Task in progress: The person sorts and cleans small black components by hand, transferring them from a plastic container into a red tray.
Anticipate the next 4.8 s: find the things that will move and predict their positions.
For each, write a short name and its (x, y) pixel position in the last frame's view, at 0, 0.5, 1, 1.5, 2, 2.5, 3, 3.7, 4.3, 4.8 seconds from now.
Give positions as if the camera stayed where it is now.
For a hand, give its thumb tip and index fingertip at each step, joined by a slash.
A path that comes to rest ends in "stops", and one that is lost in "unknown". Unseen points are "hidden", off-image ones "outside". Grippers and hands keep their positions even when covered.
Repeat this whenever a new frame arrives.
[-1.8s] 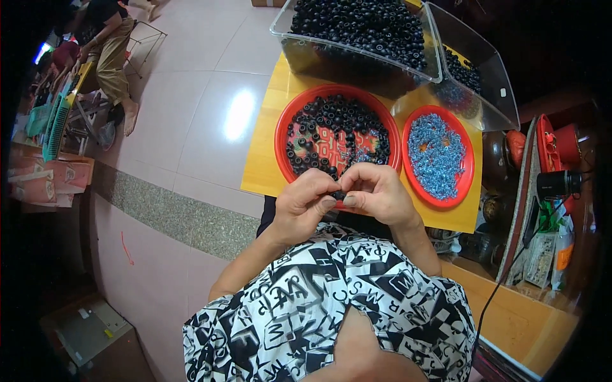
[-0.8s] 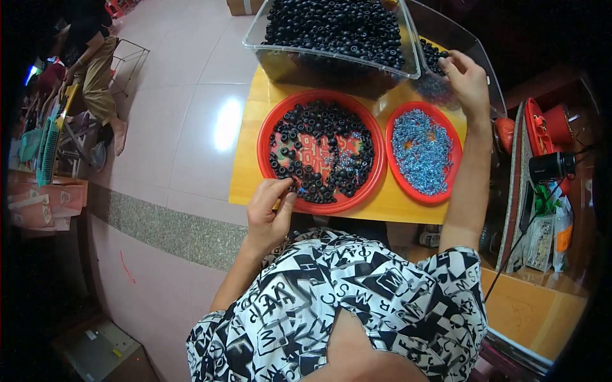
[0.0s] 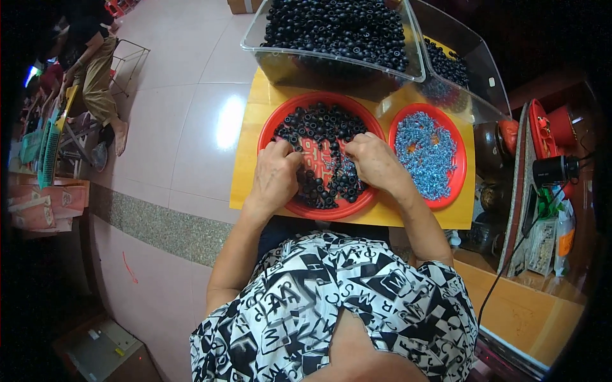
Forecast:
small black ring-shaped bead: hidden hidden (306, 171) (317, 192) (322, 201) (304, 187) (302, 185) (309, 191) (320, 205) (321, 208)
left hand: (294, 165)/(301, 156) (300, 153)/(301, 146) (297, 174)/(305, 159) (307, 197)/(310, 183) (321, 208)/(320, 195) (296, 188)/(307, 179) (293, 183)/(303, 176) (302, 196)/(307, 182) (315, 208)/(318, 193) (317, 211)/(320, 201)
right hand: (355, 156)/(352, 153) (357, 161)/(354, 153) (349, 178)/(344, 171) (332, 203)/(330, 197) (336, 208)/(336, 201) (344, 153)/(343, 145) (327, 151)/(323, 146) (334, 190)/(326, 180) (332, 208)/(330, 204) (333, 211)/(330, 208)

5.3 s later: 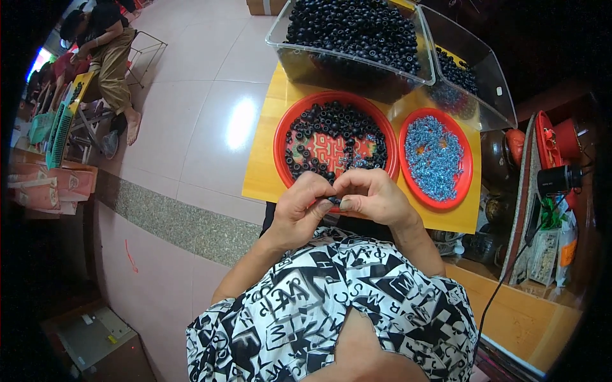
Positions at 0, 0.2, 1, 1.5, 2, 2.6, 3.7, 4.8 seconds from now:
small black ring-shaped bead: (335, 201) (337, 205) (389, 142) hidden hidden hidden hidden hidden
small black ring-shaped bead: hidden hidden hidden hidden hidden (303, 172) (328, 194) (309, 192)
left hand: (332, 203)/(333, 195) (332, 206)/(336, 196) (315, 184)/(314, 167) (300, 156)/(308, 146) (303, 151)/(307, 145) (298, 174)/(305, 158) (327, 203)/(324, 186) (312, 201)/(310, 187)
right hand: (341, 203)/(334, 196) (341, 208)/(328, 202) (393, 148)/(385, 139) (438, 114)/(446, 102) (364, 151)/(364, 146) (365, 148)/(366, 147) (338, 197)/(336, 192) (334, 149)/(331, 143)

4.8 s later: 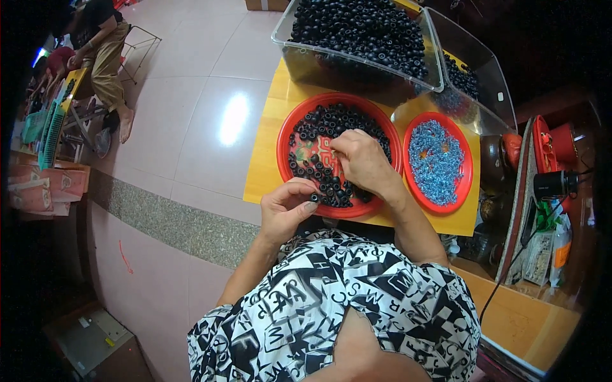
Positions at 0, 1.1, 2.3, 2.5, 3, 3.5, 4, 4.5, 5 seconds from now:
small black ring-shaped bead: (314, 198) (304, 190) (341, 206) (339, 207) (343, 216) (342, 211) hidden hidden hidden
left hand: (317, 207)/(314, 192) (302, 196)/(307, 182) (338, 215)/(339, 198) (337, 216)/(337, 200) (341, 222)/(342, 208) (341, 222)/(344, 204) (311, 204)/(311, 195) (307, 161)/(316, 153) (308, 177)/(309, 168)
right hand: (338, 153)/(335, 147) (327, 161)/(324, 161) (351, 210)/(350, 203) (350, 210)/(348, 203) (347, 216)/(330, 211) (351, 210)/(339, 211) (476, 72)/(481, 72) (401, 151)/(401, 142) (381, 144)/(380, 143)

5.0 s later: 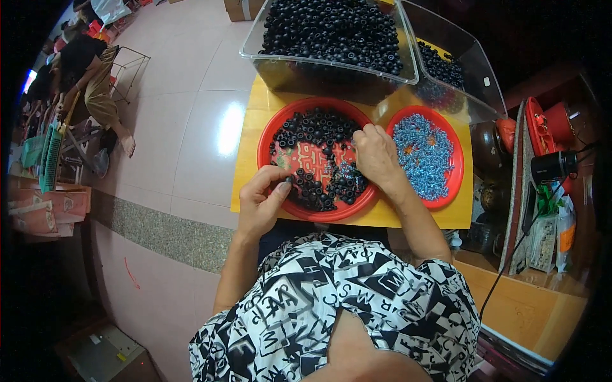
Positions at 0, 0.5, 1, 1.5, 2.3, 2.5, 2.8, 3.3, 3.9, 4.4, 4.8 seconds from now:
small black ring-shaped bead: (290, 180) (285, 182) (278, 180) (273, 183) (279, 187) (278, 185) (282, 190) (296, 198) (307, 196) (304, 188) (307, 195)
left hand: (288, 184)/(289, 175) (283, 185)/(285, 176) (276, 183)/(278, 172) (265, 182)/(272, 173) (272, 186)/(277, 176) (270, 186)/(277, 174) (270, 193)/(281, 183) (288, 206)/(293, 186) (308, 202)/(303, 193) (300, 190)/(298, 182) (300, 197)/(304, 186)
right hand: (362, 144)/(361, 142) (369, 145)/(369, 137) (358, 154)/(352, 149) (349, 161)/(342, 157) (343, 160)/(340, 152) (341, 162)/(334, 155) (335, 176)/(328, 171) (325, 203)/(321, 193) (319, 199)/(316, 192) (312, 190)/(312, 185) (314, 198)/(304, 192)

